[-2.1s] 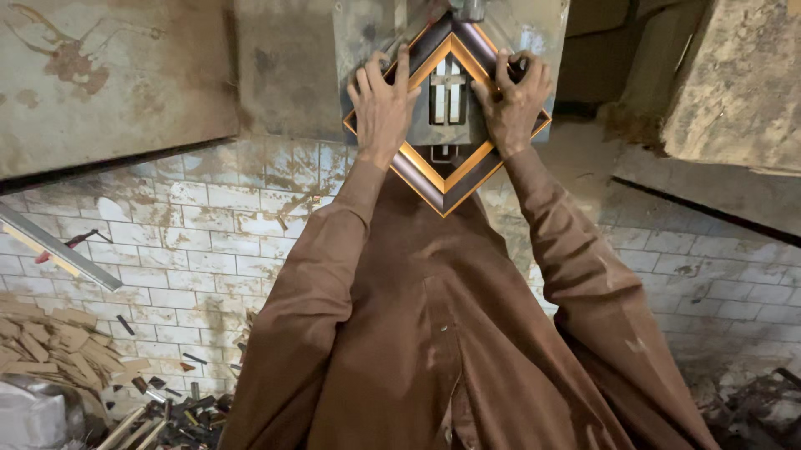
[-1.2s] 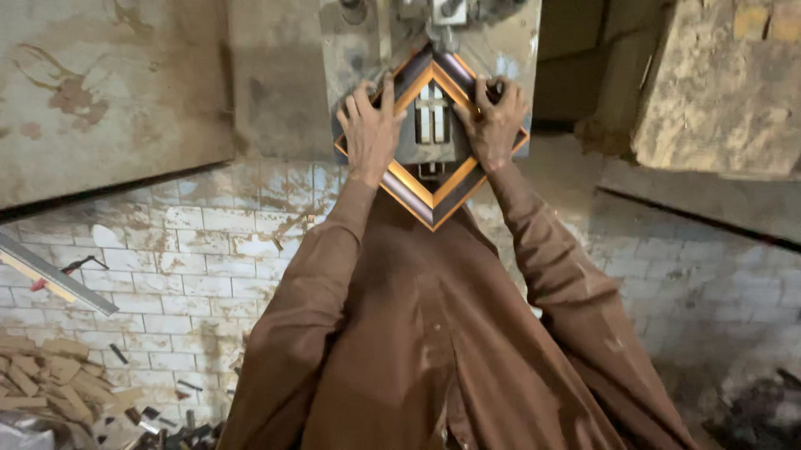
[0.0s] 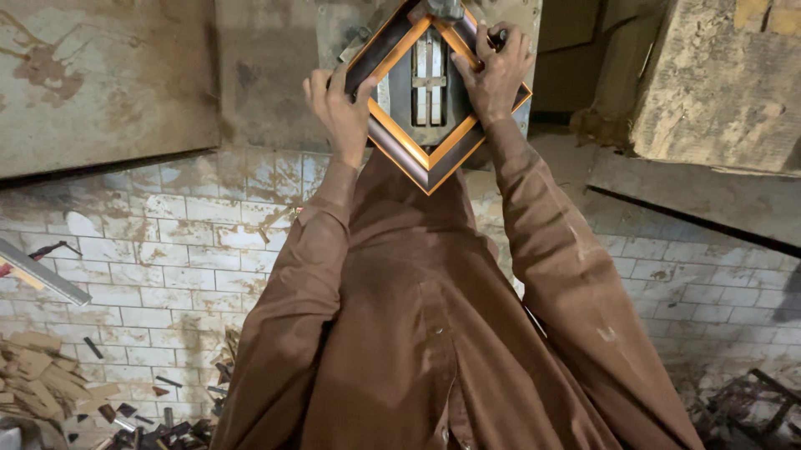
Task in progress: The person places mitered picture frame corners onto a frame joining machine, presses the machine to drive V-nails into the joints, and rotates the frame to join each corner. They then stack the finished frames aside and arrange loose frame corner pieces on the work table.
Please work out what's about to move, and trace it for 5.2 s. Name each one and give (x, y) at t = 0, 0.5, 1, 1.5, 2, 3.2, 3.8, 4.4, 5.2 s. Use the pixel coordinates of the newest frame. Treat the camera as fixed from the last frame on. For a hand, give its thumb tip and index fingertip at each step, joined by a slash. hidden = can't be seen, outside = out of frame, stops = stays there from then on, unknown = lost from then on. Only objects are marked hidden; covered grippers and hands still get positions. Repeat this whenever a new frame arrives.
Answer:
dark brown and gold picture frame: (429, 91) (424, 110) (424, 109) (425, 104) (430, 82) (421, 138) (432, 83) (429, 88) (424, 112)
left hand: (376, 81)/(347, 66) (373, 107)/(345, 92) (374, 104)/(344, 92) (371, 99)/(343, 85) (402, 182)/(389, 168) (367, 156)/(342, 114) (386, 75)/(374, 34) (399, 65)/(378, 14) (398, 81)/(378, 42)
right hand: (453, 61)/(479, 27) (446, 85)/(471, 56) (443, 84)/(471, 54) (443, 79)/(465, 50) (468, 66)/(493, 34) (466, 143)/(518, 129) (482, 83)/(526, 62) (457, 67)/(474, 24) (456, 88)/(477, 47)

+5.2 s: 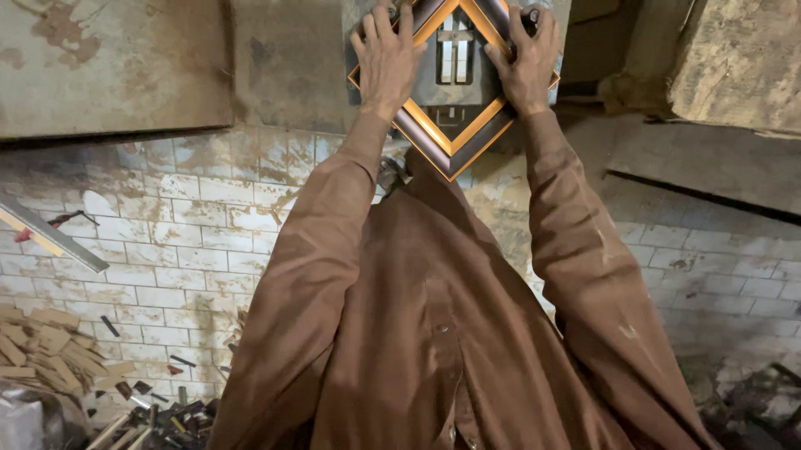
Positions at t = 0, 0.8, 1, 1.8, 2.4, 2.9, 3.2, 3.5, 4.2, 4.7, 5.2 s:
dark brown and gold picture frame: (452, 75) (450, 84) (451, 84) (450, 92) (448, 92) (448, 54) (450, 59) (449, 59) (448, 65) (449, 66) (443, 62)
left hand: (426, 40)/outside (420, 55)/(401, 16) (420, 57)/(401, 18) (419, 67)/(401, 28) (417, 72)/(397, 31) (422, 17)/outside (394, 50)/(364, 22) (400, 56)/(366, 36) (400, 63)/(366, 43) (400, 64)/(365, 47) (392, 118)/(346, 91)
right hand: (487, 50)/(511, 3) (480, 61)/(507, 23) (479, 62)/(505, 24) (475, 69)/(501, 31) (474, 72)/(496, 34) (471, 22)/outside (473, 26)/outside (469, 29)/outside (469, 43)/(498, 6) (471, 38)/(496, 5) (464, 22)/outside

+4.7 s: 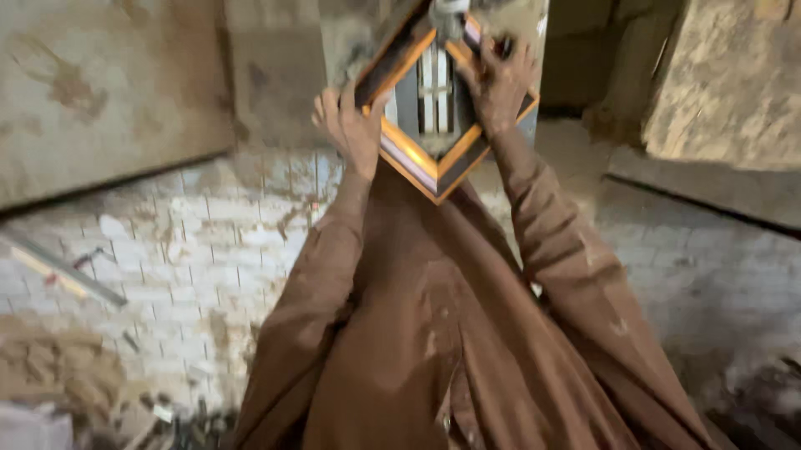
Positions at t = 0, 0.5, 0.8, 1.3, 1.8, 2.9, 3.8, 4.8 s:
dark brown and gold picture frame: (437, 98) (432, 93) (422, 138) (631, 88) outside outside outside hidden
dark brown and gold picture frame made of two L-shaped halves: hidden hidden hidden hidden outside outside outside (458, 155)
left hand: (390, 94)/(356, 81) (386, 146)/(339, 125) (405, 197)/(400, 190) (494, 165)/(494, 114) (427, 156)/(412, 131) (479, 113)/(472, 86) (536, 115)/(530, 74) (397, 164)/(406, 116)
right hand: (460, 63)/(482, 31) (452, 49)/(486, 14) (454, 116)/(486, 93) (652, 164)/(660, 136) outside outside outside (495, 149)/(506, 111)

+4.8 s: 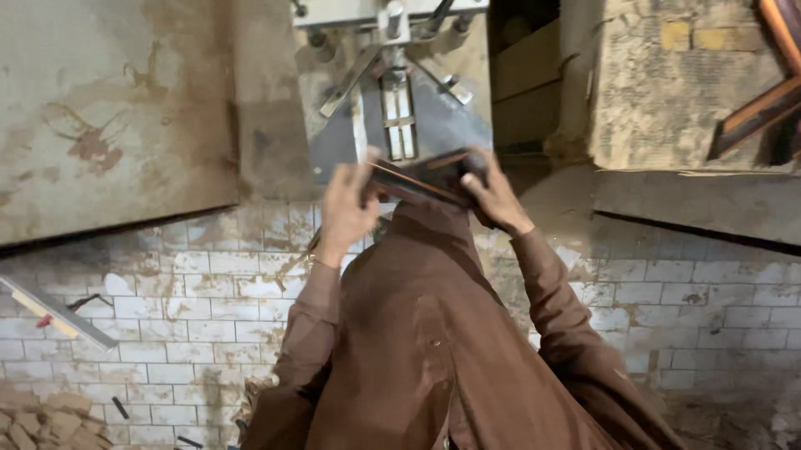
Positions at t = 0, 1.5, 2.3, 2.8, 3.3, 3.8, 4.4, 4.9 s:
dark brown and gold picture frame made of two L-shaped halves: (419, 179) (401, 130) (405, 153) (405, 153) (406, 155) stops
left hand: (370, 194)/(372, 148) (377, 116)/(363, 79) (386, 125)/(361, 93) (383, 129)/(362, 99) (387, 133)/(367, 107) (386, 135)/(365, 108) (387, 141)/(365, 113) (386, 143)/(364, 113)
right hand: (463, 179)/(469, 146) (437, 111)/(453, 74) (432, 123)/(447, 91) (434, 125)/(447, 94) (437, 134)/(449, 105) (434, 137)/(446, 106) stops

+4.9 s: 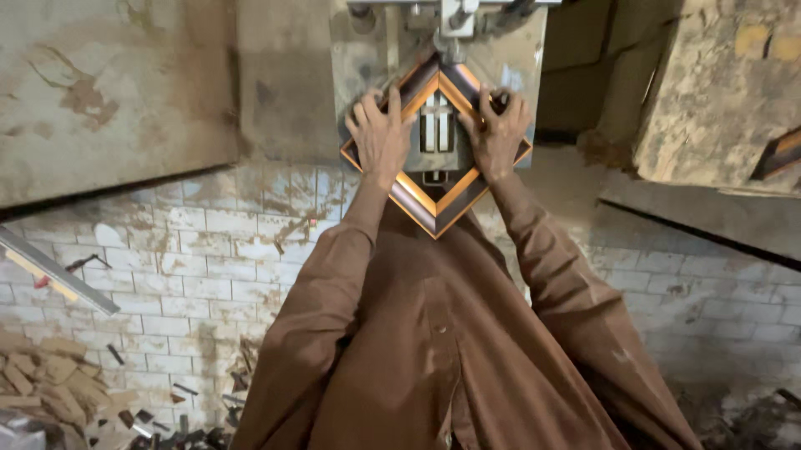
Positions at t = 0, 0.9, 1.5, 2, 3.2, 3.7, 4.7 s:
dark brown and gold picture frame made of two L-shaped halves: (437, 145) (439, 114) (438, 114) (438, 118) (431, 128) (422, 179) (439, 117)
left hand: (413, 119)/(393, 84) (408, 87)/(382, 48) (394, 111)/(363, 97) (394, 113)/(363, 100) (415, 209)/(383, 185) (353, 187)/(346, 153) (399, 101)/(388, 70)
right hand: (462, 120)/(482, 89) (463, 81)/(485, 47) (463, 82)/(487, 49) (461, 88)/(485, 58) (454, 97)/(498, 75) (452, 141)/(478, 93) (486, 105)/(522, 76)

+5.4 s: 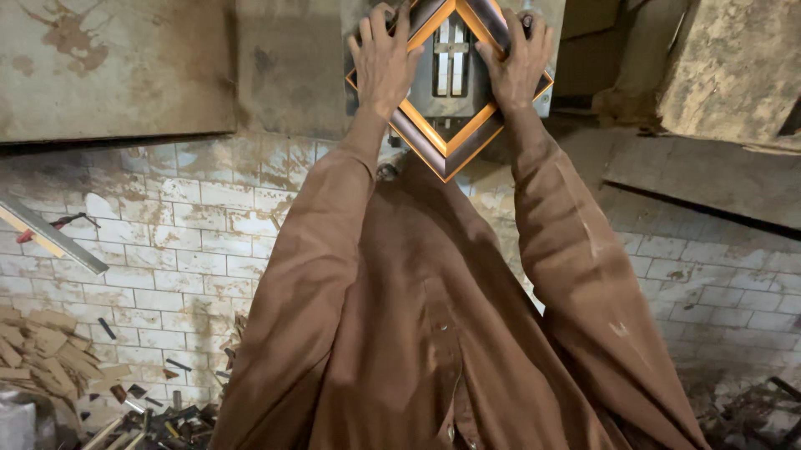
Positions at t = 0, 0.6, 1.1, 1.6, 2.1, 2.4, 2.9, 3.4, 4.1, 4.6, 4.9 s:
dark brown and gold picture frame made of two L-shaped halves: (449, 77) (449, 89) (446, 94) (446, 95) (445, 99) (447, 89) (448, 65) (448, 70) (448, 71) (447, 71) (450, 62)
left hand: (424, 45)/outside (422, 57)/(404, 13) (418, 66)/(402, 26) (419, 67)/(402, 28) (419, 69)/(401, 29) (419, 53)/(401, 16) (415, 46)/outside (405, 58)/(371, 32) (406, 64)/(372, 35) (404, 65)/(373, 34) (401, 66)/(363, 32)
right hand: (474, 41)/(505, 2) (476, 63)/(501, 29) (474, 69)/(498, 36) (473, 71)/(497, 36) (474, 72)/(495, 36) (475, 57)/(499, 19) (474, 35)/outside (471, 37)/(500, 3) (472, 43)/(497, 11) (468, 46)/(497, 14) (471, 29)/outside

